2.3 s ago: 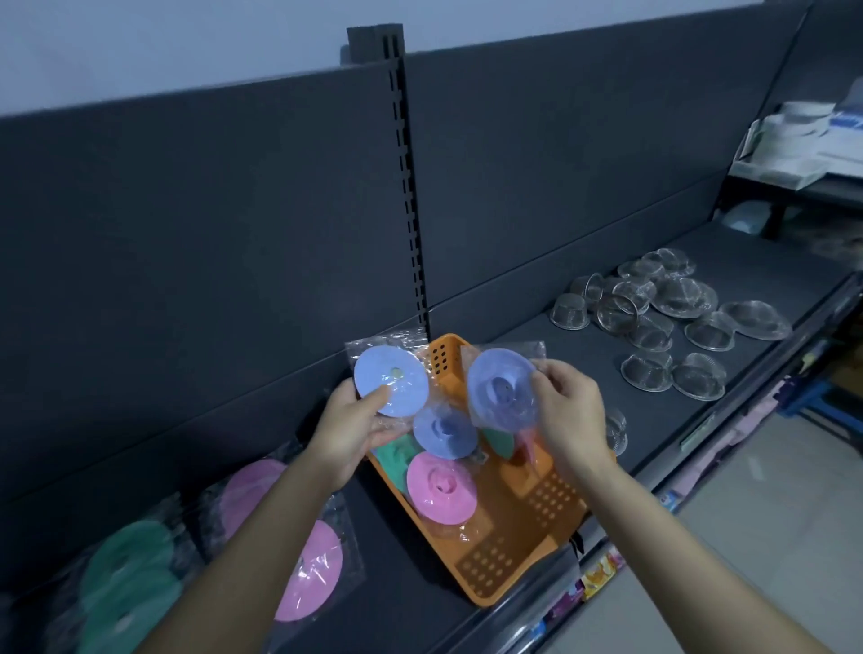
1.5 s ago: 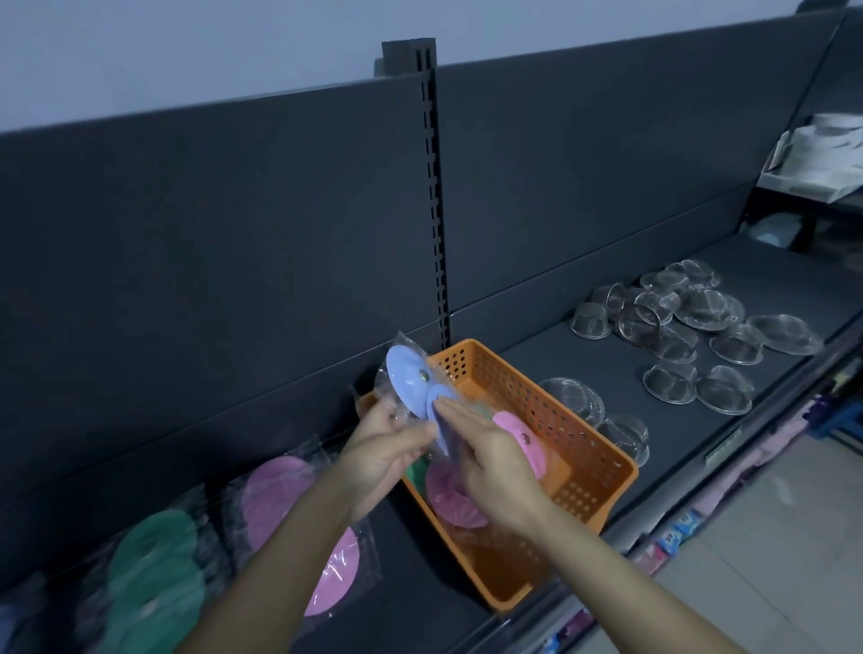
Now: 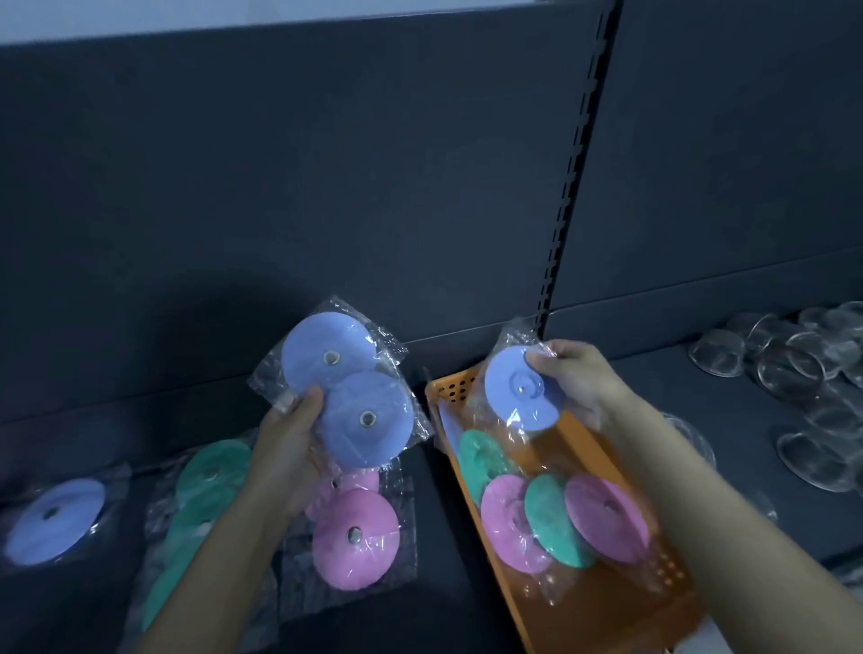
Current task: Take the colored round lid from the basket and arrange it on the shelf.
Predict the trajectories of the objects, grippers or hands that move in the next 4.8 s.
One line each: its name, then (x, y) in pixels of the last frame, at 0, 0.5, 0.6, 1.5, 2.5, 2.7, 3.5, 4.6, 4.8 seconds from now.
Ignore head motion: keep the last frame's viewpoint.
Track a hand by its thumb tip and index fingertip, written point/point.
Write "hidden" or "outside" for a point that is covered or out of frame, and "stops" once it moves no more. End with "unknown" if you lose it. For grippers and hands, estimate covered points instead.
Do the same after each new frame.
blue round lid in wrapper: (329, 355) (311, 377) (312, 381) (269, 418) (205, 433) (164, 463) (53, 542) stops
blue round lid in wrapper: (365, 419) (345, 434) (345, 438) (308, 494) (193, 541) (91, 591) outside outside outside
blue round lid in wrapper: (523, 387) (476, 448) (477, 449) (485, 388) (446, 366) (362, 416) (178, 575) (131, 608) (137, 603)
blue round lid in wrapper: (449, 425) (446, 431) (447, 432) (463, 364) (411, 351) (322, 405) (144, 565) (102, 598) (107, 594)
left hand: (322, 385)/(336, 376) (306, 409)/(322, 398) (307, 413)/(321, 401) (270, 457)/(289, 437) (193, 480)/(218, 461) (139, 508)/(164, 496) outside (20, 642)/(36, 557) (15, 646)/(28, 557)
right hand: (525, 357)/(530, 364) (444, 412)/(447, 421) (441, 418)/(439, 427) (503, 337)/(513, 361) (470, 313)/(467, 344) (374, 362)/(377, 396) (178, 514)/(183, 553) (130, 540)/(117, 580) (131, 538)/(124, 571)

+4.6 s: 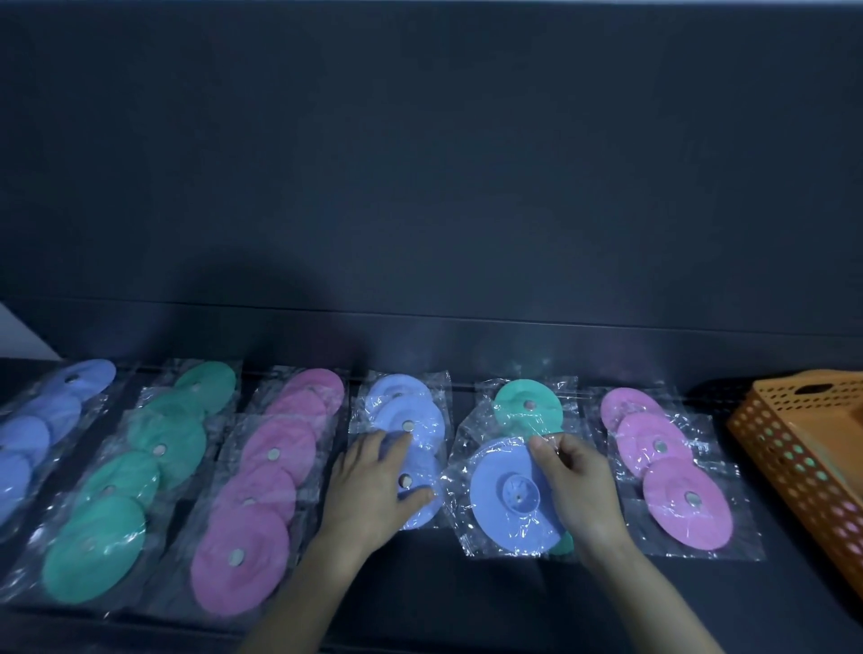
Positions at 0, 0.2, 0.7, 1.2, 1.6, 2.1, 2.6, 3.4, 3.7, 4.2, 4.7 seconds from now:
blue round lid in wrapper: (411, 484) (409, 486) (410, 488) (382, 502) (382, 502) (382, 502) (382, 502) (382, 502) (382, 502) (387, 479) (402, 464)
blue round lid in wrapper: (518, 495) (520, 493) (523, 498) (502, 503) (528, 496) (487, 502) (415, 541) (415, 550) (408, 545) (401, 571) (404, 566)
blue round lid in wrapper: (502, 479) (503, 477) (505, 480) (441, 501) (409, 538) (398, 510) stops
left hand: (432, 491)/(407, 430) (432, 493)/(404, 428) (435, 492)/(421, 424) (412, 462)/(418, 473) (364, 504)/(369, 515) (345, 519)/(331, 481) (369, 508)/(364, 505) (364, 506)/(365, 521) (351, 484)/(359, 503) (375, 463)/(373, 432) (380, 446)/(387, 427)
right hand: (534, 439)/(546, 467) (535, 437)/(543, 462) (538, 442)/(548, 470) (507, 439)/(511, 463) (555, 460)/(547, 462) (526, 486)/(525, 476) (466, 513)/(463, 509) (434, 579)/(423, 524) (435, 594)/(411, 536) (422, 597)/(415, 531) (421, 598)/(421, 532)

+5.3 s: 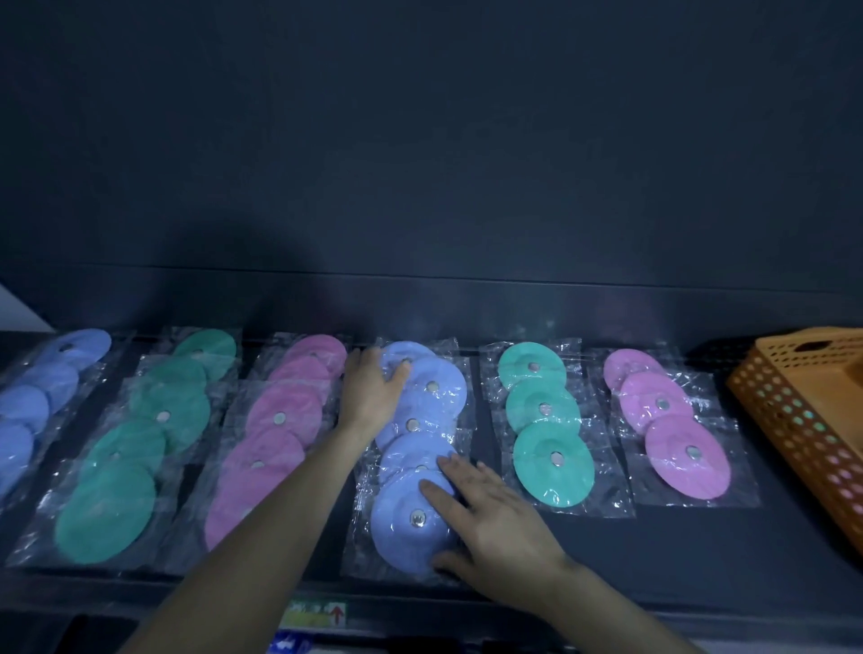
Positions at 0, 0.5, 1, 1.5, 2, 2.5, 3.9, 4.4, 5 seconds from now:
left hand: (402, 364)/(386, 371) (389, 357)/(389, 361) (387, 350)/(384, 349) (397, 392)/(375, 372) (388, 430)/(363, 410) (361, 401)/(365, 407) (437, 395)/(439, 380) (612, 403)/(606, 384) outside
right hand: (435, 570)/(430, 488) (436, 567)/(431, 485) (442, 567)/(433, 484) (442, 560)/(439, 475) (441, 551)/(444, 474) (437, 544)/(448, 476) (486, 474)/(497, 424) (735, 460)/(726, 438) outside

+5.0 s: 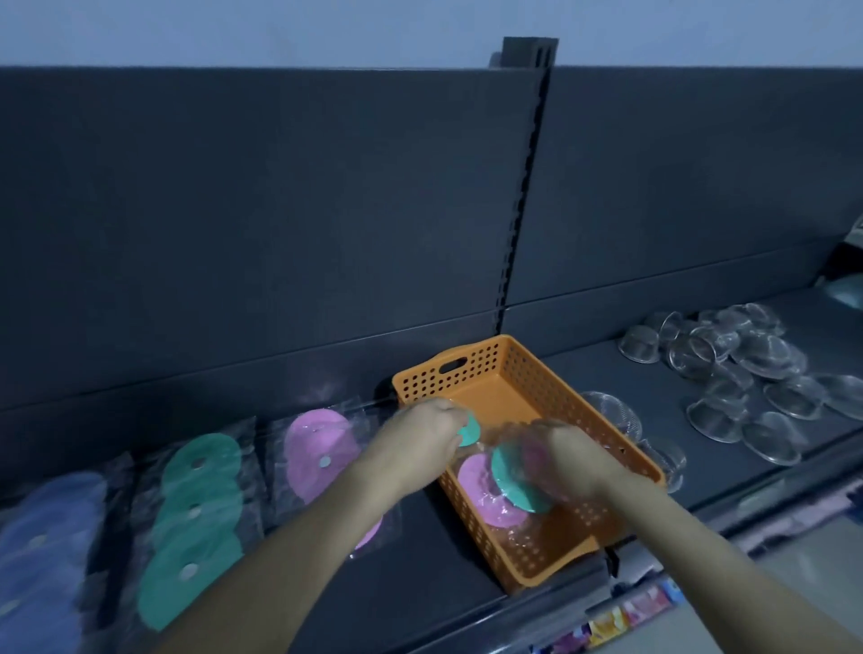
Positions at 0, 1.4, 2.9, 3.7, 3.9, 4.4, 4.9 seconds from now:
green round lid in wrapper: (465, 429) (474, 386) (186, 633) (162, 618) (162, 618) (163, 611) (180, 581)
green round lid in wrapper: (516, 477) (516, 503) (279, 569) outside outside outside outside
left hand: (450, 430)/(462, 420) (461, 369)/(450, 382) (133, 651)/outside outside/(92, 652) outside (141, 608)/(153, 564) (139, 594)/(149, 571)
right hand: (522, 465)/(503, 442) (522, 461)/(525, 455) (328, 513)/(320, 534) outside/(199, 601) outside/(178, 595) outside outside/(160, 651)

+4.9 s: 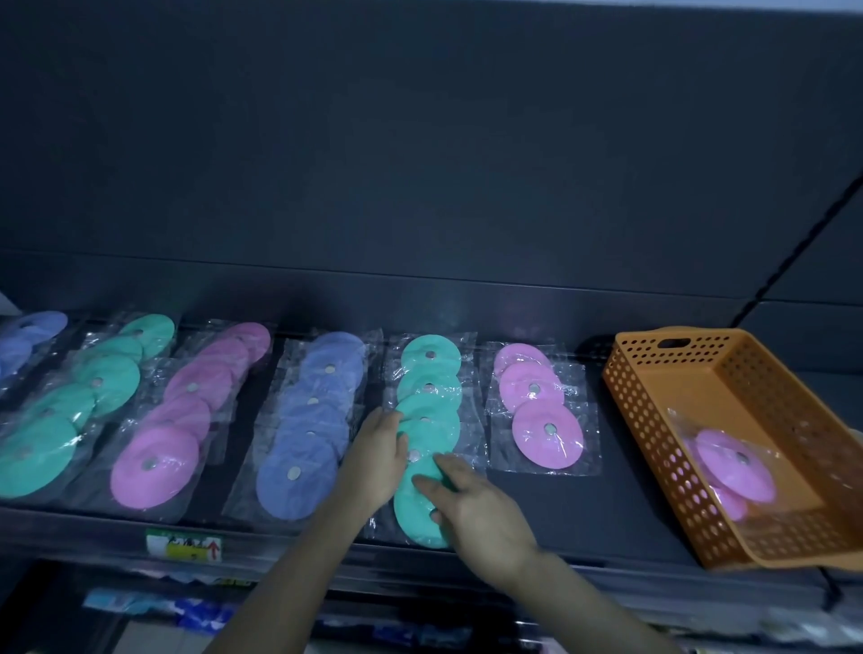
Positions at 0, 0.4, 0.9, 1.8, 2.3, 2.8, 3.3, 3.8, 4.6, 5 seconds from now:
pink round lid in wrapper: (723, 495) (723, 495) (723, 495) (723, 495) (742, 493) (708, 429) (740, 386) (576, 423) (549, 455) (550, 454)
pink round lid in wrapper: (735, 465) (735, 465) (735, 465) (757, 463) (766, 458) outside outside (712, 396) (576, 511) (571, 513)
left hand: (401, 431)/(404, 419) (398, 433)/(399, 399) (409, 433)/(412, 404) (708, 442)/(702, 415) (734, 502)/(704, 482) (721, 481)/(708, 426) (713, 383)/(716, 392) (537, 430)/(552, 428) (511, 437)/(496, 422) (536, 435)/(495, 410)
right hand: (440, 512)/(416, 475) (435, 519)/(423, 469) (448, 490)/(443, 443) (744, 482)/(740, 466) (755, 472)/(758, 441) outside outside (727, 405)/(726, 390) (580, 463)/(561, 443) (562, 489)/(581, 427)

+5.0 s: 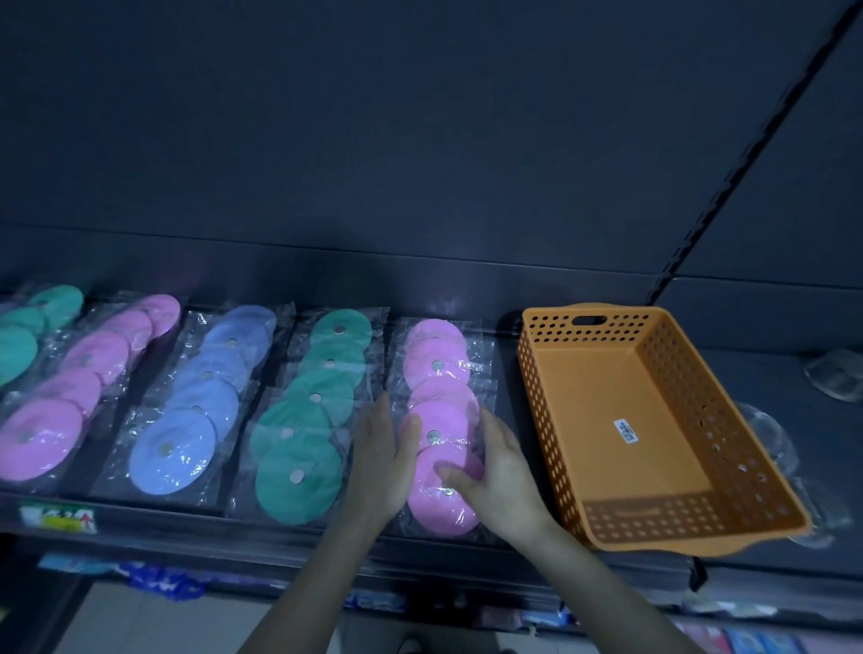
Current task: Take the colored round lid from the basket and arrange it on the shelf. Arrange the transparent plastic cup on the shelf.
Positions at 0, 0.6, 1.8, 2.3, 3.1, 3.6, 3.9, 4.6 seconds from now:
orange plastic basket: (645, 427) (645, 427) (645, 427) (587, 422) (461, 393) stops
transparent cup: (818, 512) (818, 512) (818, 512) (818, 512) (831, 522) (836, 498) outside outside
left hand: (412, 413)/(383, 387) (394, 424)/(385, 393) unknown
right hand: (437, 467)/(470, 406) (430, 469)/(446, 402) unknown

